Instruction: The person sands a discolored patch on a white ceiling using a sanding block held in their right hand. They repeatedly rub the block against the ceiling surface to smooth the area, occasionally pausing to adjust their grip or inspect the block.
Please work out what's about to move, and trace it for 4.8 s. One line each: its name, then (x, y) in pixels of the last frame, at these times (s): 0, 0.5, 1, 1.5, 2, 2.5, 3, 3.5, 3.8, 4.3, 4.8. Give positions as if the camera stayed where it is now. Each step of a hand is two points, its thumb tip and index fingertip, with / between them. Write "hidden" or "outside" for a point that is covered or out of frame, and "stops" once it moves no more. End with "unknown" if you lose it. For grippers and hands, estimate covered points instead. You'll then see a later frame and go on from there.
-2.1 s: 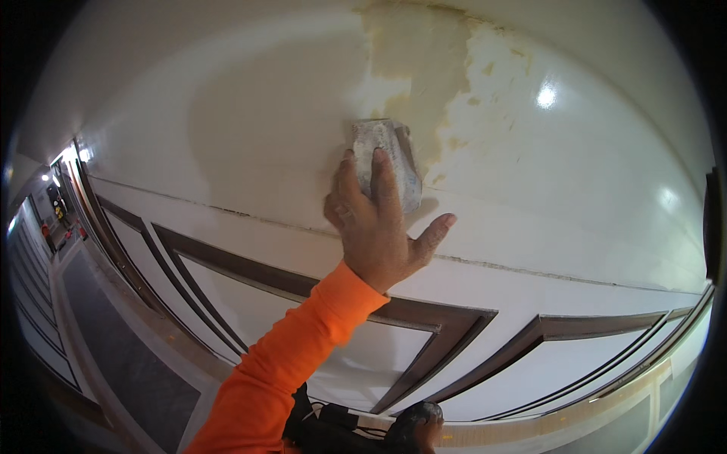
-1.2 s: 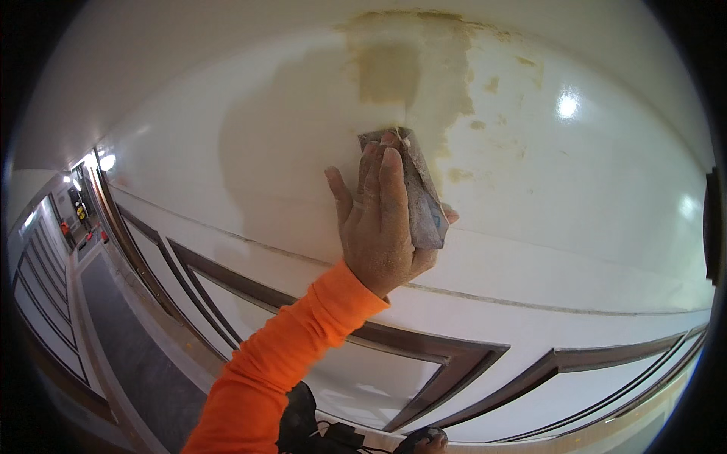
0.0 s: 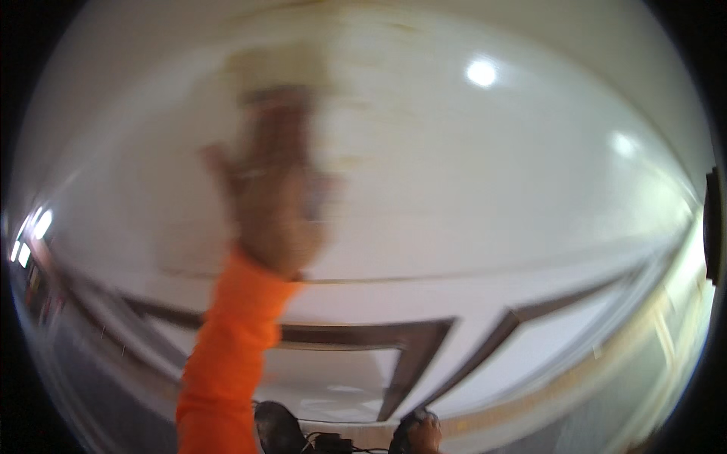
gray sandpaper-wrapped sanding block: (286, 142) (253, 144) (218, 148) (300, 223) (312, 160) (302, 234) (307, 146) (329, 240) (311, 219) (318, 211) (297, 163)
right hand: (413, 426)/(425, 414) (404, 415)/(410, 408) (404, 416)/(409, 413) (409, 423)/(421, 409) (408, 426)/(424, 409) stops

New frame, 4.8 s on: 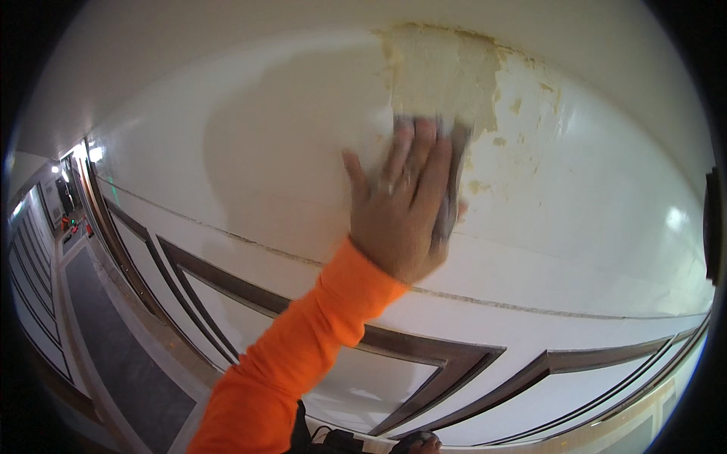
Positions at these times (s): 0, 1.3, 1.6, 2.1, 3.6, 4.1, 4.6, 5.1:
gray sandpaper-wrapped sanding block: (434, 170) (462, 172) (447, 223) (464, 132) (444, 158) (457, 102) (433, 169) (457, 108)
left hand: (449, 222)/(441, 160) (469, 226)/(464, 160) (454, 243)/(451, 188) (471, 193)/(468, 122) (457, 174)/(455, 111) (476, 145)/(475, 81) (452, 186)/(448, 129) (463, 148)/(465, 81)

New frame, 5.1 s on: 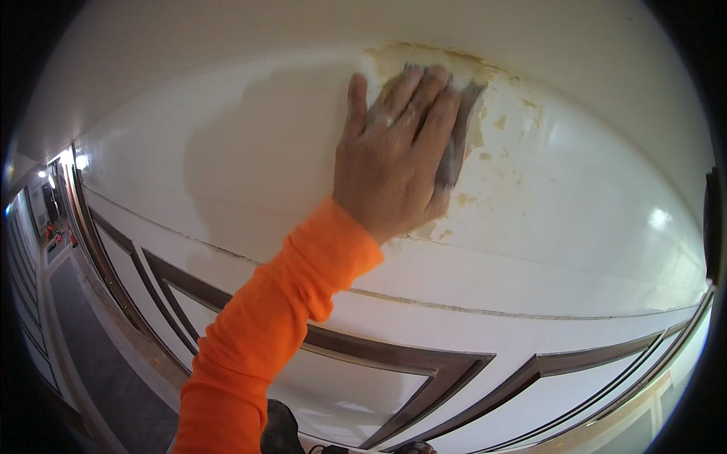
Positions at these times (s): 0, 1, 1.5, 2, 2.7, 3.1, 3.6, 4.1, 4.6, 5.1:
gray sandpaper-wrapped sanding block: (443, 125) (445, 136) (428, 160) (436, 154) (441, 148) (451, 107) (446, 216) (474, 163) (466, 171) (459, 206)
left hand: (448, 163)/(451, 99) (456, 174)/(453, 113) (443, 169)/(437, 107) (442, 179)/(441, 122) (440, 175)/(442, 124) (457, 155)/(452, 97) (449, 231)/(453, 183) (461, 200)/(470, 140) (463, 209)/(468, 149) (462, 230)/(466, 174)

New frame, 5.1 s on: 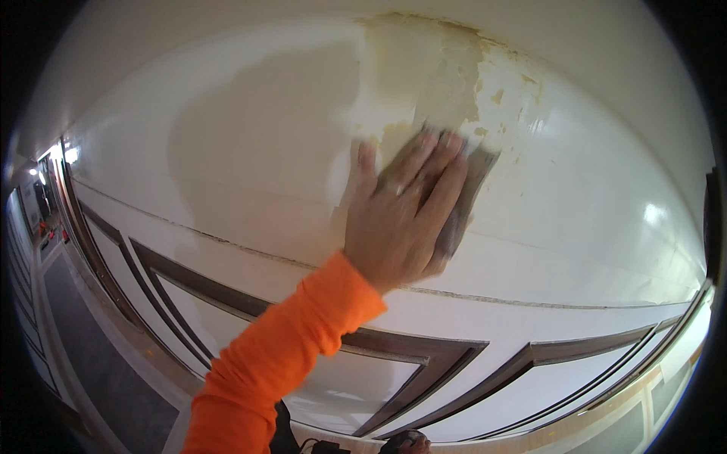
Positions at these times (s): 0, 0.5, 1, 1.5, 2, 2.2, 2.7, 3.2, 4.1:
gray sandpaper-wrapped sanding block: (453, 187) (478, 129) (451, 206) (467, 121) (451, 192) (479, 111) (455, 189) (482, 118) (451, 214)
left hand: (456, 213)/(461, 153) (473, 173)/(473, 114) (459, 223)/(460, 165) (475, 175)/(475, 111) (466, 207)/(465, 147) (483, 161)/(481, 95) (465, 201)/(465, 140) (481, 168)/(484, 104) (457, 233)/(455, 173)

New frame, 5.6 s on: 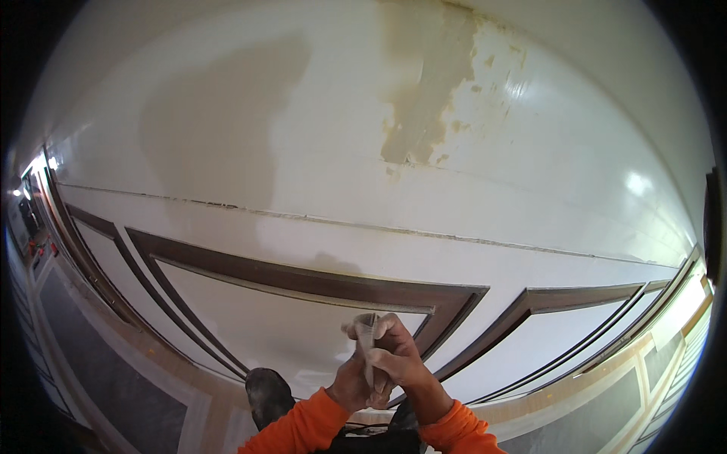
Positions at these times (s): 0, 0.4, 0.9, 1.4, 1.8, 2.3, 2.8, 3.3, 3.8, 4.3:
gray sandpaper-wrapped sanding block: (367, 344) (454, 169) (439, 154) (462, 131) (451, 220) (438, 267) (413, 285) (387, 298) (388, 281) (397, 312)
left hand: (355, 341)/(380, 369) (283, 357)/(289, 369) (247, 396)/(239, 394) (252, 391)/(245, 390) (259, 388)/(250, 385) (256, 367)/(250, 364) (331, 335)/(325, 305) (367, 321)/(365, 304) (377, 307)/(374, 293) (383, 320)/(383, 311)
right hand: (369, 355)/(374, 334) (440, 168)/(487, 132) (427, 142)/(437, 122) (439, 127)/(447, 112) (417, 236)/(476, 180) (452, 270)/(457, 239) (397, 299)/(415, 277) (367, 312)/(377, 280) (386, 296)/(457, 271) (407, 294)/(437, 283)

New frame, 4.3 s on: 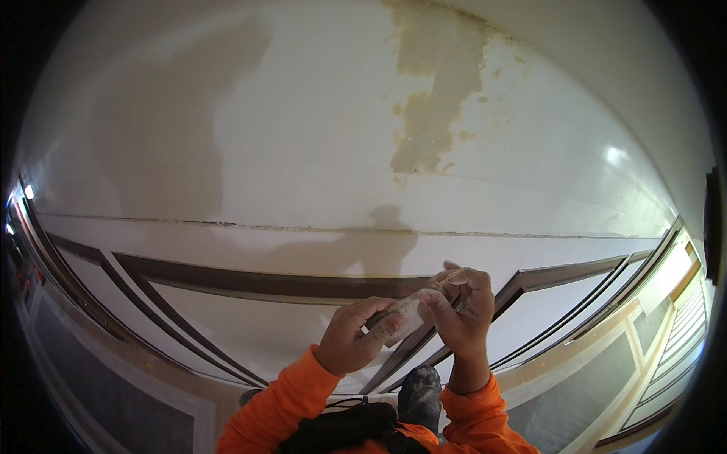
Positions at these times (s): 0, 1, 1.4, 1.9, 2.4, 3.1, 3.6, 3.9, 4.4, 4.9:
gray sandpaper-wrapped sanding block: (413, 311) (402, 308) (408, 307) (420, 300) (407, 282) (477, 146) (471, 162) (467, 162) (473, 165) (485, 129)
left hand: (402, 320)/(398, 310) (386, 312)/(382, 303) (390, 315)/(385, 281) (400, 325)/(398, 306) (416, 337)/(428, 317) (261, 361)/(259, 357) (266, 384)/(257, 381) (267, 383)/(257, 383) (267, 383)/(260, 385) (267, 384)/(260, 388)
right hand: (421, 293)/(448, 280) (414, 311)/(420, 292) (409, 325)/(418, 314) (423, 301)/(437, 283) (428, 334)/(431, 267) (444, 163)/(460, 131) (422, 183)/(438, 151) (424, 179)/(441, 151) (427, 177)/(441, 157) (439, 152)/(448, 130)

